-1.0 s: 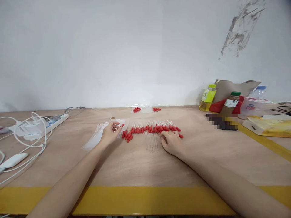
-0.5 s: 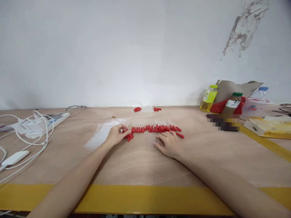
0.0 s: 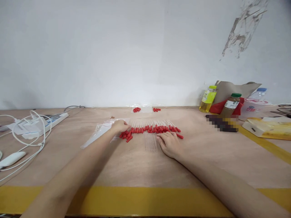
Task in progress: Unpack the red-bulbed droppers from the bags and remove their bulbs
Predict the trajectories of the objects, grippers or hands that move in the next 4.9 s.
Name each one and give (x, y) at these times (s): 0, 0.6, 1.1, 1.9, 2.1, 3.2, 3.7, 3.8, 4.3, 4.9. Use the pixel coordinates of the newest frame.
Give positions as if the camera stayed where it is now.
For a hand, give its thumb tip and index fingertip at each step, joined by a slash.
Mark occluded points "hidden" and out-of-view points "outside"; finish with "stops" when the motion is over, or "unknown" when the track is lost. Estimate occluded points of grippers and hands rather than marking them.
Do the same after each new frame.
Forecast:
red rubber bulb: hidden hidden (145, 145) (140, 145) (126, 126) hidden hidden hidden hidden hidden
clear glass dropper tube: hidden hidden (154, 145) (159, 143) (161, 137) hidden hidden hidden hidden hidden
red rubber bulb: hidden hidden hidden hidden hidden (133, 130) (133, 130) (133, 130) (136, 129) (146, 145)
clear glass dropper tube: hidden hidden hidden hidden hidden hidden hidden hidden (141, 122) (153, 145)
left hand: (130, 127)/(127, 129) (130, 121)/(129, 124) (146, 146)/(143, 147) (139, 142)/(141, 143) (125, 129)/(128, 126) (125, 125)/(124, 125) (135, 128)/(131, 129) (135, 125)/(132, 127) (137, 123)/(137, 124) (147, 146)/(148, 143)
right hand: (158, 138)/(156, 137) (163, 135)/(159, 130) (155, 146)/(151, 140) (162, 141)/(158, 142) (164, 137)/(161, 137) (155, 146)/(157, 140) (163, 136)/(160, 135) (164, 136)/(161, 135) (163, 134)/(166, 121) (154, 146)/(152, 145)

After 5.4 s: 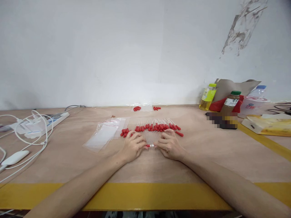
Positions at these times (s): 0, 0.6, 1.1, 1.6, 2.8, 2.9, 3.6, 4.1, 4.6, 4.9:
red rubber bulb: (147, 146) (140, 144) (125, 124) (125, 129) hidden hidden hidden hidden hidden hidden
clear glass dropper tube: (154, 146) (158, 142) (163, 134) hidden hidden hidden hidden hidden hidden hidden
red rubber bulb: hidden hidden (137, 129) (137, 129) (137, 128) (137, 128) (142, 139) (147, 143) (147, 148) (133, 141)
clear glass dropper tube: hidden hidden hidden hidden hidden hidden (152, 137) (153, 143) (153, 148) (165, 137)
left hand: (147, 146)/(146, 147) (141, 143)/(143, 144) (124, 126)/(123, 121) (132, 128)/(130, 129) (137, 127)/(135, 128) (136, 126)/(134, 127) (143, 141)/(140, 142) (148, 144)/(146, 143) (145, 146)/(144, 149) (134, 142)/(137, 143)
right hand: (156, 145)/(154, 146) (161, 141)/(159, 142) (167, 135)/(166, 135) (160, 138)/(160, 138) (159, 136)/(160, 135) (159, 136)/(160, 135) (157, 141)/(154, 132) (154, 142)/(152, 143) (156, 147)/(154, 148) (164, 138)/(161, 139)

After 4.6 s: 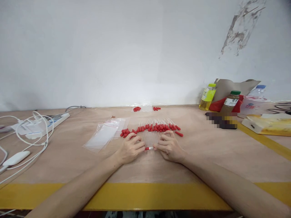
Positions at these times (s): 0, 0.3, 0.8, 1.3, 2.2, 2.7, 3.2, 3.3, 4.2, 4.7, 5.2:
red rubber bulb: (147, 148) (133, 141) (129, 125) hidden hidden hidden hidden hidden hidden hidden hidden
clear glass dropper tube: (153, 148) (165, 137) (161, 134) hidden hidden hidden hidden hidden hidden hidden hidden
red rubber bulb: hidden hidden hidden (136, 129) (141, 135) (147, 141) (146, 145) (146, 146) (126, 125) (128, 128) hidden
clear glass dropper tube: hidden hidden hidden hidden (150, 136) (154, 142) (153, 145) (153, 145) (162, 134) hidden hidden
left hand: (144, 146)/(144, 150) (134, 142)/(136, 143) (132, 127)/(132, 126) (136, 126)/(134, 127) (141, 135)/(140, 136) (147, 143)/(149, 142) (146, 145)/(145, 147) (145, 146)/(145, 148) (125, 127)/(126, 123) (133, 126)/(130, 127) (133, 124)/(130, 127)
right hand: (156, 147)/(154, 148) (163, 138)/(161, 139) (162, 135)/(159, 135) (155, 145)/(157, 137) (159, 139)/(159, 126) (154, 142)/(152, 142) (156, 144)/(155, 146) (156, 145)/(155, 146) (162, 134)/(160, 135) (155, 143)/(157, 139) (153, 151)/(154, 136)

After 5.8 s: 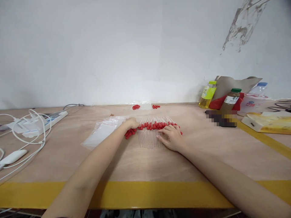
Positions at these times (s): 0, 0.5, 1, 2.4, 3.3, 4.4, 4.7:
red rubber bulb: (139, 128) (141, 138) (145, 140) (119, 124) hidden hidden hidden
clear glass dropper tube: hidden (151, 137) (152, 140) (161, 137) hidden hidden hidden
red rubber bulb: hidden hidden hidden (141, 128) (141, 127) (146, 140) (148, 142)
left hand: (141, 126)/(136, 127) (140, 138)/(138, 140) (145, 142)/(147, 136) (120, 125)/(117, 125) (142, 127)/(138, 127) (147, 142)/(149, 135) (147, 143)/(148, 143)
right hand: (158, 136)/(158, 133) (156, 139)/(154, 127) (153, 141)/(149, 139) (161, 138)/(160, 139) (164, 130)/(164, 133) (155, 141)/(153, 139) (156, 142)/(153, 141)

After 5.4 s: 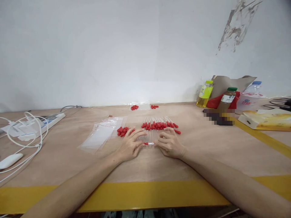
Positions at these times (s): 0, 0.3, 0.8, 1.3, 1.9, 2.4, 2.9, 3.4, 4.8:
red rubber bulb: (146, 144) (136, 133) (122, 123) hidden hidden hidden hidden hidden hidden
clear glass dropper tube: (153, 144) (160, 134) (162, 134) hidden hidden hidden hidden hidden hidden
red rubber bulb: hidden (143, 126) (143, 126) (143, 126) (144, 125) (139, 123) (143, 139) (145, 140) (118, 122)
clear glass dropper tube: hidden hidden hidden hidden hidden (147, 117) (153, 138) (152, 141) (166, 131)
left hand: (140, 143)/(142, 145) (134, 136)/(138, 133) (122, 126)/(119, 123) (131, 132)/(130, 131) (143, 129)/(139, 128) (137, 125)/(136, 126) (140, 140)/(140, 140) (145, 141)/(146, 140) (117, 125)/(120, 121)
right hand: (159, 142)/(157, 143) (162, 135)/(159, 134) (163, 136)/(162, 136) (156, 142)/(160, 136) (165, 128)/(165, 133) (163, 129)/(162, 127) (156, 140)/(153, 135) (154, 141)/(153, 142) (170, 131)/(169, 136)

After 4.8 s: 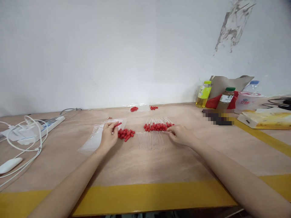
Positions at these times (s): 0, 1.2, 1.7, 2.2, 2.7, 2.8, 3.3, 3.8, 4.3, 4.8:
red rubber bulb: (145, 127) (145, 127) (151, 124) (141, 131) (146, 142) (146, 142) (147, 146) (142, 143) (122, 128) hidden
clear glass dropper tube: hidden hidden hidden (152, 126) (155, 141) (155, 142) (154, 146) (158, 141) (168, 132) hidden
left hand: (118, 127)/(120, 122) (144, 126)/(141, 127) (156, 127)/(155, 125) (139, 133)/(140, 127) (146, 146)/(148, 138) (148, 146)/(149, 141) (147, 146)/(144, 149) (141, 143)/(142, 146) (121, 131)/(123, 126) (132, 140)/(131, 140)
right hand: (170, 132)/(169, 138) (170, 129)/(167, 128) (170, 128)/(167, 128) (162, 134)/(161, 123) (154, 142)/(151, 141) (154, 142)/(151, 141) (156, 145)/(155, 147) (160, 139)/(160, 141) (172, 135)/(167, 134) (168, 136)/(164, 137)

